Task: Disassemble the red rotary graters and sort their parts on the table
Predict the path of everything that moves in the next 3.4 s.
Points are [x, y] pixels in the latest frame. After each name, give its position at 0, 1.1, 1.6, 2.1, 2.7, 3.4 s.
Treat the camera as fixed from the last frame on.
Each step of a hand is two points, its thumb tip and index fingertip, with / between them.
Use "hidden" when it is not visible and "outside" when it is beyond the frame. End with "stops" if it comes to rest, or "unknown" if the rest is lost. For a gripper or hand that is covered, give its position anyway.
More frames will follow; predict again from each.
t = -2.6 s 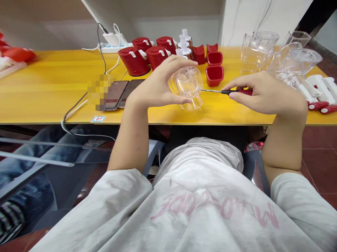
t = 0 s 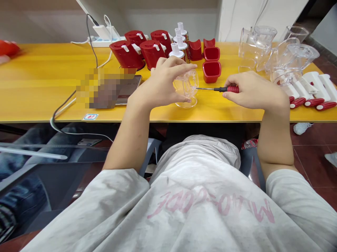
clear plastic grater housing: [185, 87] [186, 87] [187, 87] [188, 87] [191, 87] [192, 87]
left hand: [193, 105]/[197, 70] [203, 104]/[198, 67] [200, 106]/[201, 68] [208, 110]/[205, 66] [202, 102]/[208, 70] [199, 100]/[210, 70]

